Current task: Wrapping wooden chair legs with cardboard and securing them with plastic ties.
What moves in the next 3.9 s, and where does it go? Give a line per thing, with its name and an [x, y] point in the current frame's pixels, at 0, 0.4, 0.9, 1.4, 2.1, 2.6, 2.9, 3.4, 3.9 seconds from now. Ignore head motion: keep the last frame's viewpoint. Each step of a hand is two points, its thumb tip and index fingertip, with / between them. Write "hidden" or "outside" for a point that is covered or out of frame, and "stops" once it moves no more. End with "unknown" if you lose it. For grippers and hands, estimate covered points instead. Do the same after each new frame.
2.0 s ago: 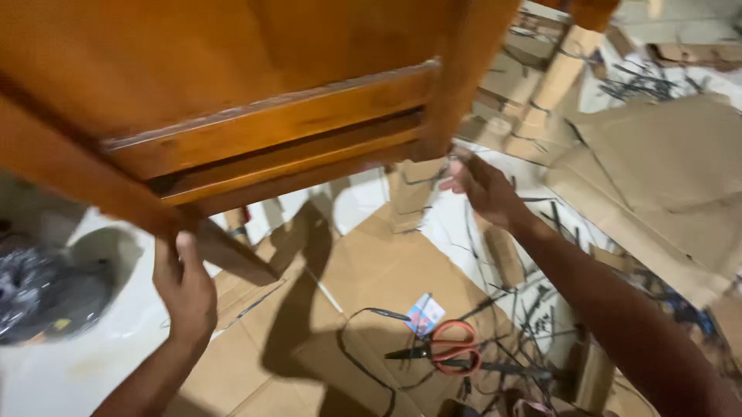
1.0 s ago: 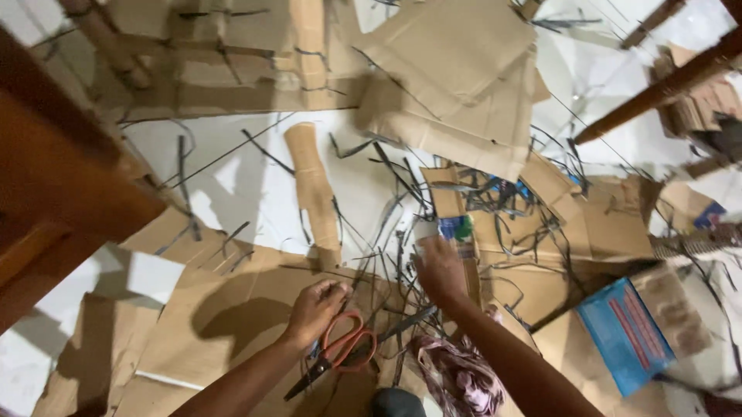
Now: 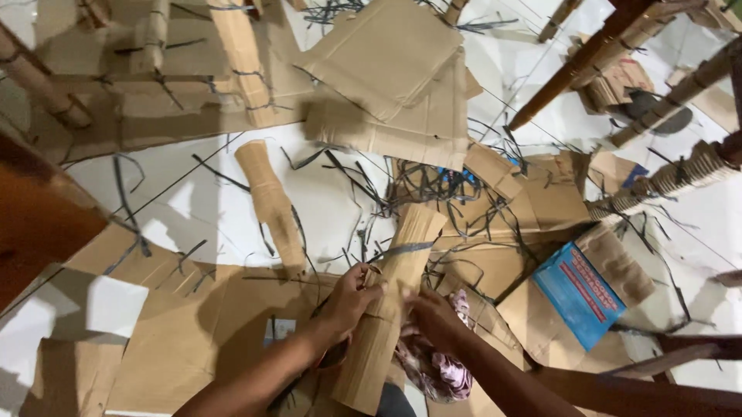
wide creased cardboard strip: [388, 307] [382, 299] [367, 316] [367, 312] [363, 315] [305, 311] [160, 375] outside outside
long black plastic strap: [400, 249] [370, 231] [349, 213] [357, 213] [316, 243] [280, 231] hidden hidden hidden
left hand: [382, 287]/[377, 269] [373, 282]/[368, 272] [345, 271]/[341, 269] [348, 258]/[351, 268] [362, 327]/[359, 312] [316, 374]/[306, 364] outside/[186, 391] outside outside
right hand: [408, 297]/[398, 294] [390, 289]/[382, 292] [370, 305]/[368, 320] [389, 275]/[375, 281] [388, 250]/[387, 256] [339, 259]/[337, 247] [207, 367]/[213, 357] outside outside

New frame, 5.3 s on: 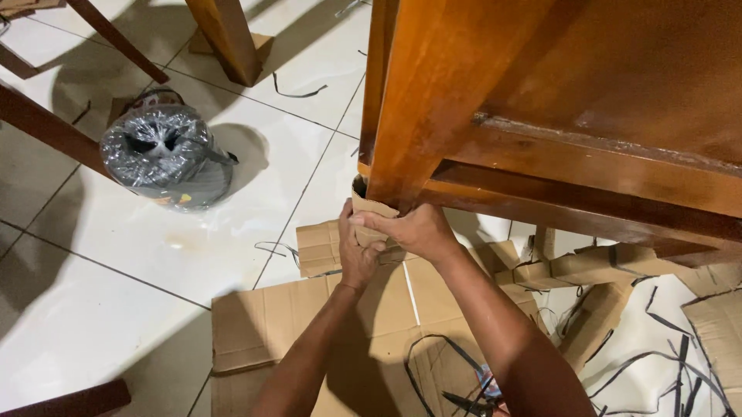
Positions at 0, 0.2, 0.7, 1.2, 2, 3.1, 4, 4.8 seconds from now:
varnished wooden chair: [556, 145] [556, 145] [556, 145] [556, 145] [556, 145] [545, 149] [557, 149] [558, 116]
wide creased cardboard strip: [371, 218] [366, 223] [362, 229] [364, 226] [367, 216] [375, 222] [389, 223] [383, 202]
left hand: [390, 249]/[356, 204] [381, 256]/[351, 219] [391, 271]/[377, 239] [386, 264]/[371, 229] [404, 226]/[388, 197] [410, 218]/[395, 203] [423, 219]/[408, 205] [418, 198]/[404, 183]
right hand: [362, 228]/[376, 201] [356, 229]/[370, 196] [358, 235]/[369, 201] [360, 229]/[383, 213] [399, 237]/[400, 219] [632, 227]/[701, 220] [640, 218]/[679, 217] [658, 215]/[702, 197]

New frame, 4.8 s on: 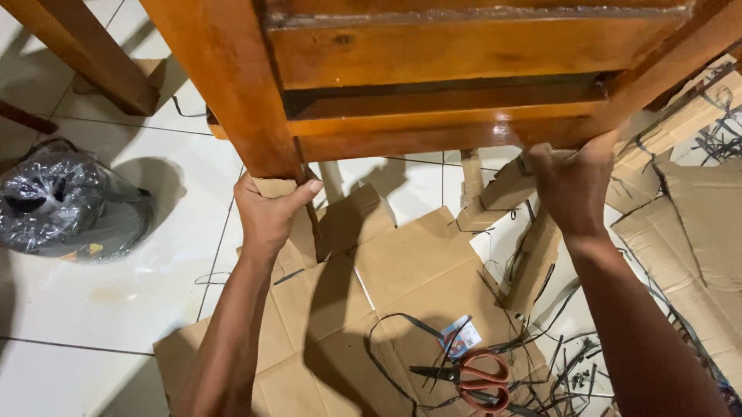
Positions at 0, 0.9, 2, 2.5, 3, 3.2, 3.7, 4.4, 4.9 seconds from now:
varnished wooden chair: [435, 75] [478, 108] [466, 126] [422, 150] [443, 161] [432, 155] [414, 182] stops
wide creased cardboard strip: [282, 203] [369, 255] [367, 253] [369, 289] [383, 296] [369, 290] [379, 304] stops
narrow curled cardboard strip: [533, 261] [533, 261] [533, 261] [533, 261] [533, 261] [533, 261] [565, 241] [623, 268] [623, 268]
left hand: [316, 190]/[297, 178] [405, 247]/[380, 242] [398, 252]/[387, 227] [390, 271]/[377, 237] [384, 276]/[374, 256] [371, 282]/[359, 251] [353, 328]/[324, 282] [444, 349]/[438, 347] [456, 358]/[459, 339]
right hand: [542, 151]/[573, 124] [582, 156]/[637, 121] [478, 371]/[473, 356] [455, 340]/[444, 339] [500, 327]/[501, 311] [511, 316]/[513, 293] [564, 296]/[558, 286] [525, 349]/[514, 334] [509, 346]/[507, 345]

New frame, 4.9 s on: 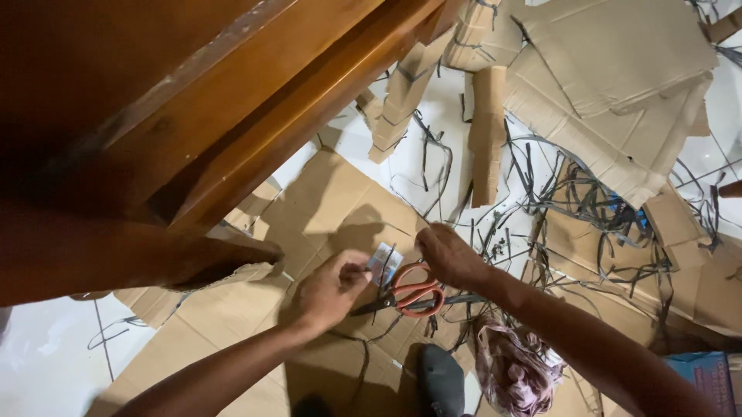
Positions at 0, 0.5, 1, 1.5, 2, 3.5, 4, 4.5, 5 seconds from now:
thin black plastic tie: [417, 232] [385, 254] [385, 272] [404, 257] [394, 265] [362, 267] [285, 275] [285, 276] [316, 280]
left hand: [366, 280]/[366, 261] [384, 269]/[386, 252] [375, 281]/[379, 241] [352, 296]/[354, 291] [347, 297]/[350, 291] [344, 272]/[349, 277] [292, 281]/[304, 288] [290, 289]/[300, 297] [314, 286]/[313, 299]
right hand: [420, 246]/[421, 246] [392, 270]/[388, 269] [405, 271]/[392, 273] [413, 251]/[410, 247] [392, 270]/[400, 272] [379, 274]/[380, 271] [414, 226]/[409, 235] [554, 149]/[561, 145] [335, 282]/[316, 259]

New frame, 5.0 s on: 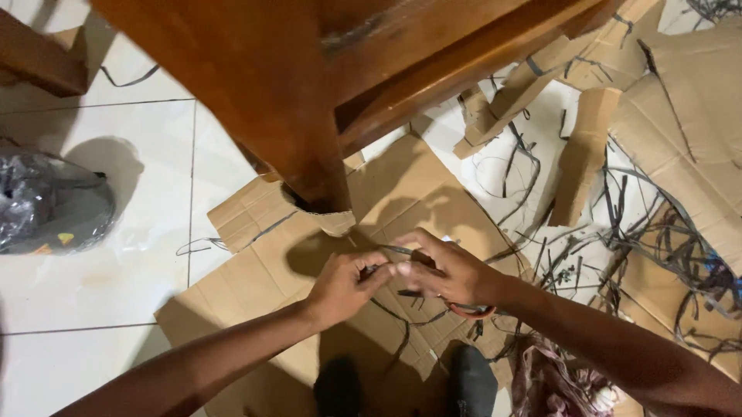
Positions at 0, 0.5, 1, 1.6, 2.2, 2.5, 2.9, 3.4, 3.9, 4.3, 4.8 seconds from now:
wide creased cardboard strip: [329, 221] [329, 221] [322, 195] [336, 190] [322, 191] [313, 192] [304, 197] [300, 202] stops
thin black plastic tie: [392, 264] [478, 194] [403, 181] [396, 183] [342, 197] [341, 198] [325, 205] [315, 216] [343, 190] [341, 218] [342, 216]
left hand: [390, 268]/[385, 280] [323, 236]/[296, 213] [351, 193]/[330, 164] [350, 194]/[344, 182] [357, 207]/[339, 157] [344, 203]/[347, 175] [332, 210]/[293, 153] [295, 213]/[303, 216] [320, 216]/[327, 215] [340, 215]/[344, 215] [353, 226]/[353, 224]
right hand: [409, 270]/[395, 245] [488, 209]/[489, 210] [414, 180]/[406, 181] [396, 166]/[405, 162] [338, 208]/[350, 187] [345, 204]/[352, 186] [350, 209]/[364, 199] [344, 209]/[353, 205] [373, 193]/[372, 178] [382, 252]/[358, 238] [364, 228]/[358, 218]

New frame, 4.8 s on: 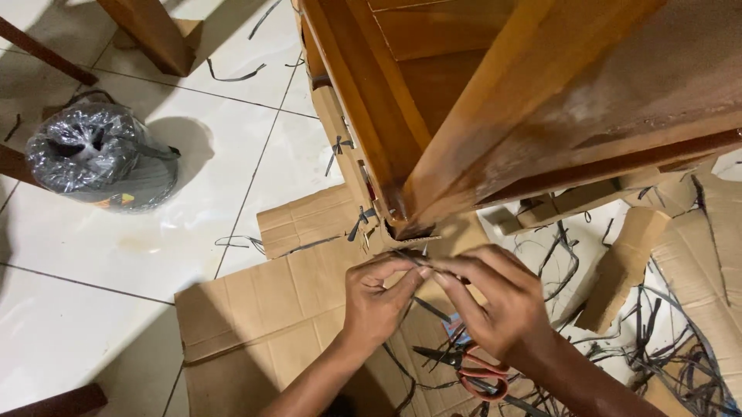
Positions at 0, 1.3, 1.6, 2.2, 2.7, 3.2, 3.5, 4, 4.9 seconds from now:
thin black plastic tie: [420, 261] [436, 262] [440, 264] [421, 257] [406, 255] [404, 258] [400, 252] [419, 251] [419, 257]
left hand: [425, 273]/[426, 270] [402, 272]/[392, 255] [404, 268]/[380, 224] [401, 263]/[387, 222] [400, 264]/[387, 223] [396, 275]/[390, 231] [386, 276]/[384, 246] [411, 261]/[408, 257] [413, 264]/[405, 260]
right hand: [440, 279]/[437, 268] [471, 281]/[471, 278] [483, 284]/[479, 278] [457, 269]/[457, 247] [426, 268]/[422, 252] [433, 268]/[415, 246] [425, 263]/[419, 252] [432, 260]/[435, 249] [431, 268]/[429, 266]

